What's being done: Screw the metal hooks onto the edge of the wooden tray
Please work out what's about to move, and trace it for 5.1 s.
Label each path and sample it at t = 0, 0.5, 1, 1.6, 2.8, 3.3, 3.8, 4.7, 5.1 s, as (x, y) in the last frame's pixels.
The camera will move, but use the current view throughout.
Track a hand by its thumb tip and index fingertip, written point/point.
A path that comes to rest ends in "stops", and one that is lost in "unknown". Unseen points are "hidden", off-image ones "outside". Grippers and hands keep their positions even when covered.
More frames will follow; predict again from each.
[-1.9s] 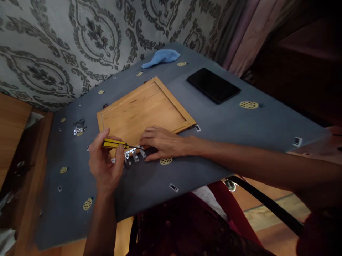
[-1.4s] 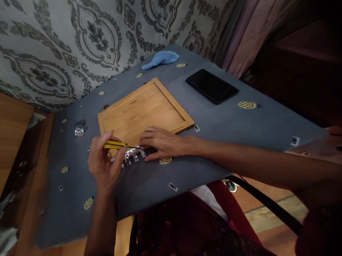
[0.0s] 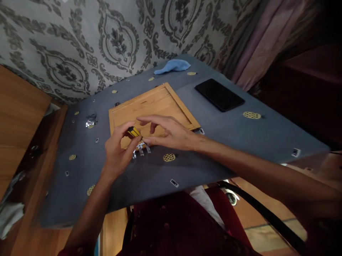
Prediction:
yellow and black screwdriver: (137, 134) (136, 137) (134, 137) (132, 138) (135, 139) (139, 154) (142, 143) (136, 138) (140, 133)
left hand: (139, 137)/(134, 123) (145, 144)/(133, 122) (153, 154)/(145, 145) stops
right hand: (143, 140)/(135, 121) (129, 140)/(129, 137) (127, 139)/(132, 134) (126, 140)/(133, 131) (129, 144)/(137, 138) (137, 160)/(143, 151) (135, 148)/(141, 141) (129, 142)/(140, 139) (135, 130)/(145, 131)

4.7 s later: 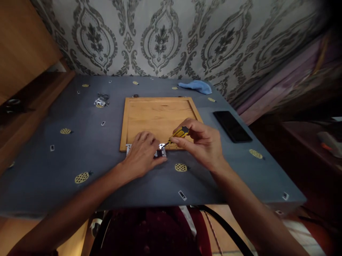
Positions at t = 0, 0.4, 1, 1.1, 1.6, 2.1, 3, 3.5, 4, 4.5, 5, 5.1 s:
yellow and black screwdriver: (175, 137) (182, 133) (178, 134) (177, 134) (174, 133) (173, 132) (179, 132) (176, 132) (174, 133) (173, 133) (181, 128) (181, 128)
right hand: (168, 138)/(177, 139) (179, 128)/(188, 133) (173, 130)/(183, 135) (172, 131)/(182, 135) (168, 133)/(173, 135) (170, 135)/(168, 130) (173, 129)/(180, 132) (169, 130)/(177, 134) (171, 135)/(170, 130) (168, 133)/(170, 132) (179, 124)/(179, 123) (181, 123)/(180, 123)

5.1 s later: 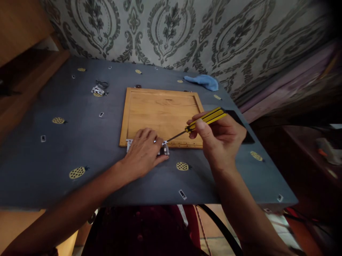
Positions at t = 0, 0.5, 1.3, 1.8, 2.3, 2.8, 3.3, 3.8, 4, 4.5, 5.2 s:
yellow and black screwdriver: (192, 126) (186, 132) (184, 135) (184, 136) (183, 134) (184, 135) (192, 130) (186, 131) stops
right hand: (193, 121)/(192, 120) (183, 128)/(184, 127) (174, 133)/(182, 136) (183, 136)/(179, 130) (175, 133)/(181, 135) (178, 136)/(181, 135) (190, 127)/(193, 128) (182, 129)/(184, 130) (180, 131)/(183, 131) (182, 131)/(186, 132) (179, 132)/(183, 133)

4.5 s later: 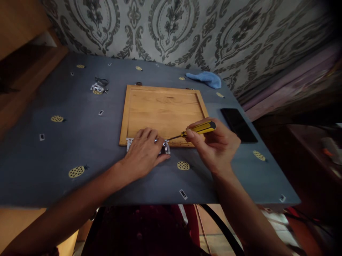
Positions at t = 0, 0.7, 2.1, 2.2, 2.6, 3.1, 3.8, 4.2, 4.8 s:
right hand: (184, 130)/(188, 132) (180, 131)/(184, 132) (173, 134)/(182, 134) (173, 133)/(182, 134) (181, 135)/(181, 129) (174, 134)/(180, 132) (177, 135)/(179, 133) (181, 136)/(176, 131) (186, 138)/(175, 128)

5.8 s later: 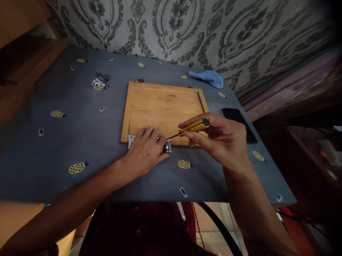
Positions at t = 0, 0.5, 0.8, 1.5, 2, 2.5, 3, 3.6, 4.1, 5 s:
yellow and black screwdriver: (186, 131) (186, 130) (198, 127) (188, 129) (185, 135) (186, 134) (186, 131) (198, 129) (192, 132) (187, 132)
right hand: (181, 133)/(183, 129) (183, 132)/(184, 131) (196, 125)/(199, 124) (184, 129)/(186, 126) (180, 138)/(180, 132) (183, 137)/(181, 130) (179, 134)/(184, 131) (194, 127)/(199, 126) (187, 131)/(192, 131) (176, 133)/(190, 134)

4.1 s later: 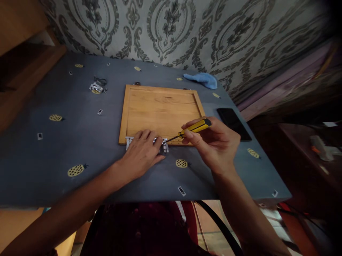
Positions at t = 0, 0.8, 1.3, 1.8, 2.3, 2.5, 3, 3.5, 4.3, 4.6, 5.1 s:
yellow and black screwdriver: (186, 132) (181, 132) (186, 131) (189, 135) (194, 124) (195, 135) (211, 138) (216, 140) (219, 135) (216, 133) (220, 132)
right hand: (182, 131)/(186, 130) (171, 133)/(185, 134) (178, 130)/(185, 132) (179, 134)/(189, 139) (182, 131)/(186, 133) (176, 143)/(176, 136) (176, 141)/(165, 136) (175, 148)/(164, 136) (165, 152)/(164, 129) (165, 154)/(164, 131) (166, 154)/(165, 133)

